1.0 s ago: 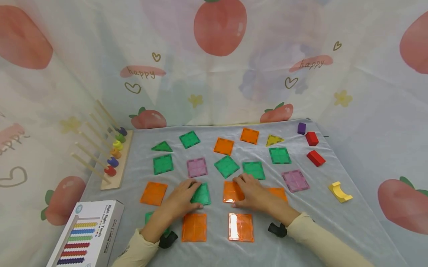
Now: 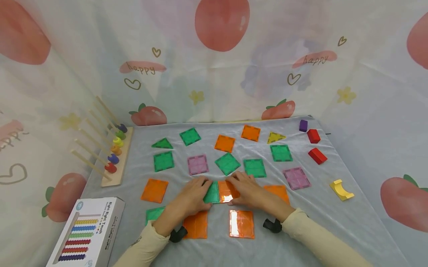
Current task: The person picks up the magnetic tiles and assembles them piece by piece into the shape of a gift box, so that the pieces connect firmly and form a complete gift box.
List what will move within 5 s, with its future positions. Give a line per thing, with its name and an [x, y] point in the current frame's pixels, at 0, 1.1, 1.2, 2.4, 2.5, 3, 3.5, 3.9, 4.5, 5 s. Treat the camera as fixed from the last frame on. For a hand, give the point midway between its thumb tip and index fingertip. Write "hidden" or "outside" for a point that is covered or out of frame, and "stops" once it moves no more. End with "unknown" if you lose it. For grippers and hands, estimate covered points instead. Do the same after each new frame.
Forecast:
purple square magnetic tile: [198, 165] [198, 165] [198, 165] [198, 161] [197, 161] [207, 173] stops
green square magnetic tile: [255, 168] [255, 168] [255, 168] [255, 168] [255, 168] [255, 168] [255, 168] [254, 166] [246, 170] [246, 170]
left hand: [214, 193] [222, 192] [221, 191] [200, 161] [199, 161] [211, 174] [220, 180] stops
right hand: [227, 194] [230, 168] [229, 170] [223, 183] [223, 183] unknown

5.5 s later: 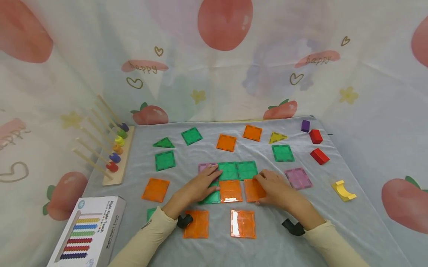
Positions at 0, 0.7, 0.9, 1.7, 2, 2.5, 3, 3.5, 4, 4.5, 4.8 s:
orange square magnetic tile: [156, 190] [156, 190] [157, 190] [189, 193] stops
green square magnetic tile: [165, 160] [165, 160] [165, 160] [165, 160] [165, 160] [166, 159] [182, 165] [189, 172] stops
orange square magnetic tile: [227, 143] [227, 143] [227, 143] [227, 143] [227, 143] [227, 143] [227, 143] [227, 143] [226, 143] [226, 148] [226, 154]
left hand: [221, 181] [178, 185] [162, 192] [195, 196] [199, 195] [170, 159] [186, 165] [201, 176] [203, 178] unknown
right hand: [256, 193] [235, 190] [235, 190] unknown

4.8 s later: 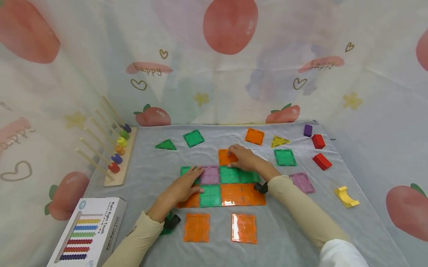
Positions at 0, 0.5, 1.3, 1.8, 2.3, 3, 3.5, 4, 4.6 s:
green square magnetic tile: [194, 138] [194, 137] [201, 143] [210, 159] stops
orange square magnetic tile: [197, 228] [197, 228] [197, 228] [197, 228] [197, 228] [198, 228] [213, 219] stops
left hand: [205, 181] [197, 149] [201, 144] [212, 161] [214, 165] [203, 232] [219, 223] [219, 218] [216, 207]

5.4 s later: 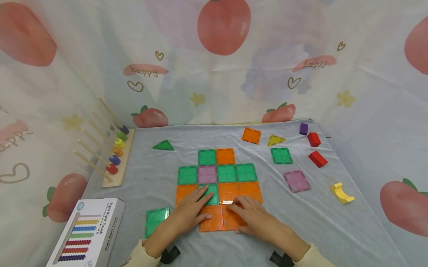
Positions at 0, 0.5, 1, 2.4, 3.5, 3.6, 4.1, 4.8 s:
green square magnetic tile: [246, 172] [246, 172] [246, 173] [239, 165] stops
orange square magnetic tile: [251, 191] [251, 191] [251, 192] [244, 187] stops
orange square magnetic tile: [186, 194] [186, 194] [186, 194] [186, 194] [187, 196] [187, 196] [189, 193] [197, 190]
green square magnetic tile: [188, 175] [188, 175] [188, 175] [188, 175] [187, 175] [187, 175] [188, 171] [197, 167]
orange square magnetic tile: [211, 218] [211, 218] [212, 218] [210, 202] stops
orange square magnetic tile: [235, 217] [235, 217] [235, 217] [233, 202] stops
left hand: [213, 206] [213, 206] [226, 222] [224, 206] [185, 186] [185, 185] [188, 181] [202, 190]
right hand: [231, 222] [232, 223] [258, 188] [244, 176] [236, 166] unknown

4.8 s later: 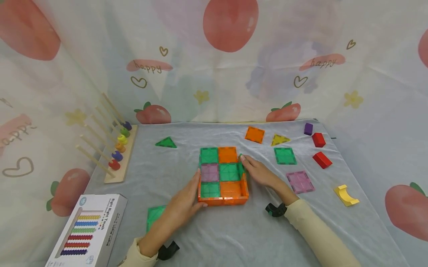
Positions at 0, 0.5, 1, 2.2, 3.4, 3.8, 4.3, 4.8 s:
green square magnetic tile: [210, 191] [203, 179] [201, 175] [206, 168] stops
orange square magnetic tile: [231, 190] [218, 191] [211, 190] [206, 181] stops
purple square magnetic tile: [210, 173] [215, 166] [217, 166] [224, 167] stops
green square magnetic tile: [241, 165] [237, 184] [236, 187] [229, 191] stops
orange square magnetic tile: [245, 186] [226, 200] [217, 200] [205, 192] stops
orange square magnetic tile: [199, 188] [193, 168] [194, 163] [205, 151] [205, 151] [205, 151] [205, 151] hidden
green square magnetic tile: [200, 166] [207, 154] [212, 153] [225, 151] stops
orange square magnetic tile: [228, 155] [241, 162] [245, 170] [248, 184] [240, 177] stops
green square magnetic tile: [209, 155] [225, 153] [232, 157] [245, 164] [237, 156] stops
orange square magnetic tile: [211, 201] [193, 185] [189, 177] [195, 159] stops
orange square magnetic tile: [236, 200] [210, 201] [200, 198] [194, 182] stops
orange square magnetic tile: [255, 134] [255, 134] [255, 134] [255, 134] [255, 134] [255, 135] [254, 133] [209, 150]
left hand: [204, 189] [186, 173] [189, 175] [195, 161] [194, 156] [197, 152] stops
right hand: [242, 157] [246, 174] [242, 179] [254, 175] [243, 164] [259, 136] [257, 131] [212, 145]

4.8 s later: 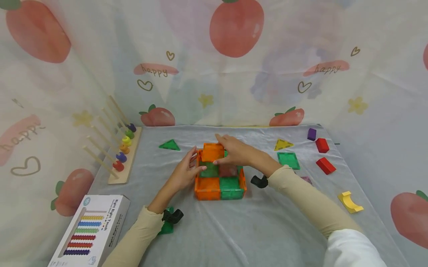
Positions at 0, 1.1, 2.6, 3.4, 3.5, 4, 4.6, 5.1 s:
green square magnetic tile: [289, 160] [288, 160] [230, 158] stops
green square magnetic tile: [165, 223] [165, 223] [165, 223] [162, 221] [163, 220] [205, 182] [209, 179] [208, 180]
left hand: [202, 156] [206, 159] [205, 160] [166, 224] [167, 221] [209, 182] stops
right hand: [216, 148] [281, 149] [230, 159] [228, 159] [228, 160] [222, 160] [219, 161] [273, 159]

